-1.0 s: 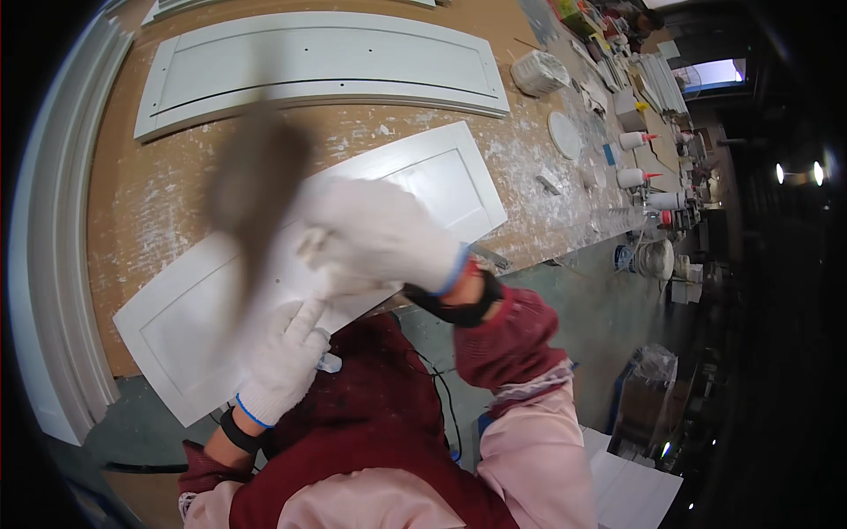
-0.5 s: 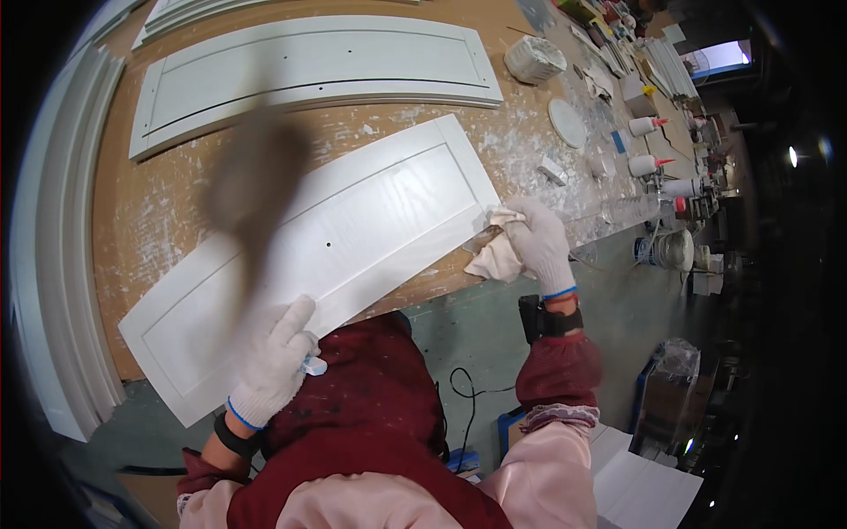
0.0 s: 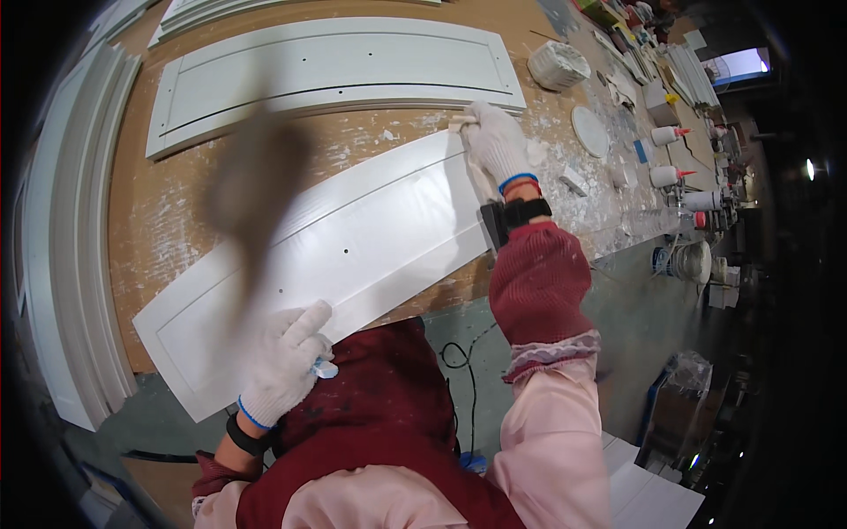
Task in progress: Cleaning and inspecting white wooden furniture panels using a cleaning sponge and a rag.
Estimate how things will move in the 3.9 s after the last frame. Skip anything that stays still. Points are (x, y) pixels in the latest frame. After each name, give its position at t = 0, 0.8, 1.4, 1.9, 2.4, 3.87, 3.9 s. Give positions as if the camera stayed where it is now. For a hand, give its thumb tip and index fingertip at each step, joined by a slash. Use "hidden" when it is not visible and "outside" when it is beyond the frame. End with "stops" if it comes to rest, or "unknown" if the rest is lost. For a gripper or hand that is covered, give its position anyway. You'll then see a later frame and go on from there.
white wooden panel with two holes: (324, 264) (318, 266) (314, 260) (305, 305) (256, 296) (40, 260) (40, 260)
off-white rag: (470, 143) (517, 73) (434, 45) stops
small blue cleaning sponge: (324, 369) (294, 370) (149, 406) (172, 437) (169, 462) (204, 286) (219, 268)
left hand: (315, 360)/(314, 351) (302, 360)/(294, 356) (167, 389)/(160, 394) (193, 419)/(181, 430) (181, 444)/(173, 454) (220, 291)/(210, 279) (234, 274)/(223, 264)
right hand: (466, 128)/(466, 119) (557, 53)/(560, 37) (382, 357)/(372, 346) (358, 339)/(343, 341) (316, 336)/(301, 332) (291, 181)/(284, 151) (301, 163)/(294, 129)

